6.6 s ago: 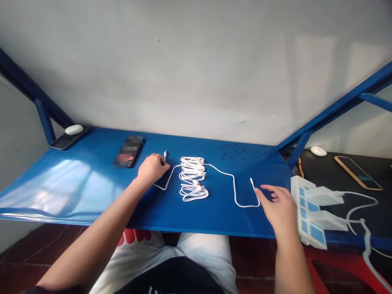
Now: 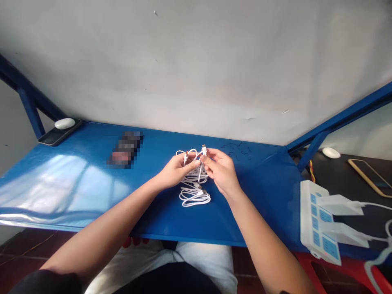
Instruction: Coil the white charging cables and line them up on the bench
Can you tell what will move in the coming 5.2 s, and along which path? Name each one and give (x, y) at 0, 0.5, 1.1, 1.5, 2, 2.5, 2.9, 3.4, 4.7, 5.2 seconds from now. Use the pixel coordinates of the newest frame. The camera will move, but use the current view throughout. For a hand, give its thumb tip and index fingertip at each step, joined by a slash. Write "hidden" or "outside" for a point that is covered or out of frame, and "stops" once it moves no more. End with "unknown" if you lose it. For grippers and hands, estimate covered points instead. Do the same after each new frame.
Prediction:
left hand: (201, 163)/(203, 162) (201, 160)/(201, 174) (175, 136)/(170, 148) (176, 177)/(167, 168) (179, 169)/(177, 162) (198, 163)/(193, 157) (190, 149)/(191, 158) (191, 150)/(195, 145) (198, 162)/(190, 162) (199, 167)/(195, 146)
right hand: (200, 156)/(202, 152) (198, 159)/(206, 161) (206, 152)/(204, 158) (253, 136)/(236, 146) (251, 137)/(234, 145) (200, 155)/(203, 154) (199, 157)/(205, 156) (202, 156)/(208, 155) (208, 154)/(216, 151) (209, 154)/(212, 145)

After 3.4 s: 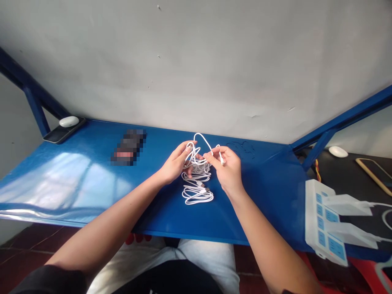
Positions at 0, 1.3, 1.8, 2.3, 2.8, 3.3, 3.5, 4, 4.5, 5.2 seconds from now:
white charging cable: (197, 152) (200, 153) (199, 154) (201, 157) (202, 166) (198, 161) (195, 158) stops
left hand: (194, 148)/(198, 143) (202, 160)/(193, 160) (202, 165)/(198, 144) (202, 165)/(205, 157) (203, 166)/(208, 170) (206, 170)/(205, 163) (204, 159)/(202, 157) (202, 157)/(204, 155) (205, 167)/(202, 150) (202, 164)/(196, 160)
right hand: (205, 154)/(212, 153) (211, 152)/(219, 149) (212, 152)/(216, 142) (211, 155)/(214, 148) (208, 161)/(204, 160) (249, 142)/(229, 137) (245, 140)/(232, 134) (197, 163)/(202, 153) (203, 156)/(208, 151) (201, 160)/(200, 149)

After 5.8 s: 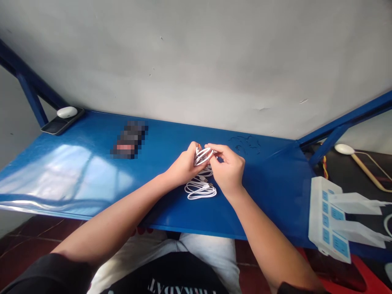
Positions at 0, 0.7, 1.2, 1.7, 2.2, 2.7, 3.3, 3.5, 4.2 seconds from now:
white charging cable: (204, 155) (199, 152) (205, 154) (201, 157) (200, 157) (198, 153) (195, 150) (193, 149) (195, 154)
left hand: (209, 162)/(199, 156) (205, 158)/(198, 157) (210, 165)/(209, 156) (212, 175)/(205, 167) (212, 178)/(205, 169) (211, 159)/(203, 168) (207, 155)/(197, 167) (208, 158)/(195, 165) (212, 170)/(203, 169)
right hand: (212, 152)/(206, 145) (201, 152)/(204, 140) (209, 153)/(204, 144) (203, 154)/(203, 143) (203, 152)/(200, 146) (209, 148)/(206, 144) (243, 150)/(241, 150) unknown

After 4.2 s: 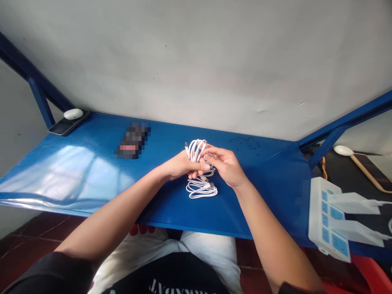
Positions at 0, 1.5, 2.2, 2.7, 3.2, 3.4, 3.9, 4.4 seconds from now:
white charging cable: (196, 154) (209, 155) (205, 145) (208, 148) (209, 146) (210, 147) (210, 150) (210, 152)
left hand: (212, 169)/(204, 169) (210, 157)/(213, 153) (202, 149)/(205, 148) (206, 152)/(208, 155) (206, 150)/(211, 151) (207, 150)/(213, 153) (206, 152)/(207, 159) (207, 153)/(207, 161)
right hand: (203, 156)/(200, 155) (213, 145)/(209, 144) (205, 150)/(206, 150) (204, 154)/(219, 154) (205, 153)/(206, 150) (204, 153)/(206, 151) (202, 161)/(205, 142) (205, 160)/(205, 158)

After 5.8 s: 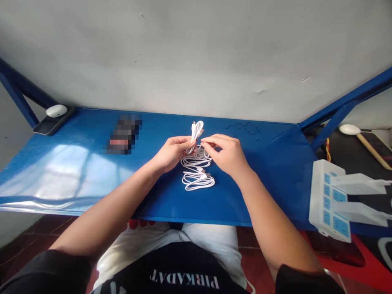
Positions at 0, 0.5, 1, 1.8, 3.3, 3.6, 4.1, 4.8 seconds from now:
white charging cable: (196, 136) (197, 139) (196, 139) (198, 136) (213, 119) stops
white charging cable: (201, 154) (201, 154) (201, 154) (201, 154) (201, 154) (201, 154) (208, 148) (204, 136)
black twist tie: (199, 141) (200, 141) (199, 142) (197, 142) hidden (213, 122) stops
left hand: (198, 141)/(200, 145) (200, 144)/(201, 148) (198, 143)/(202, 144) (199, 142)/(201, 142) (219, 123)/(211, 126) (214, 131)/(199, 141) (207, 155)/(204, 150) (197, 136)/(199, 131)
right hand: (203, 145)/(198, 145) (206, 141)/(201, 144) (205, 144)/(204, 151) (203, 147)/(205, 155) (218, 142)/(214, 143) (218, 150)/(205, 141) (214, 149)/(205, 144) (210, 144)/(210, 135)

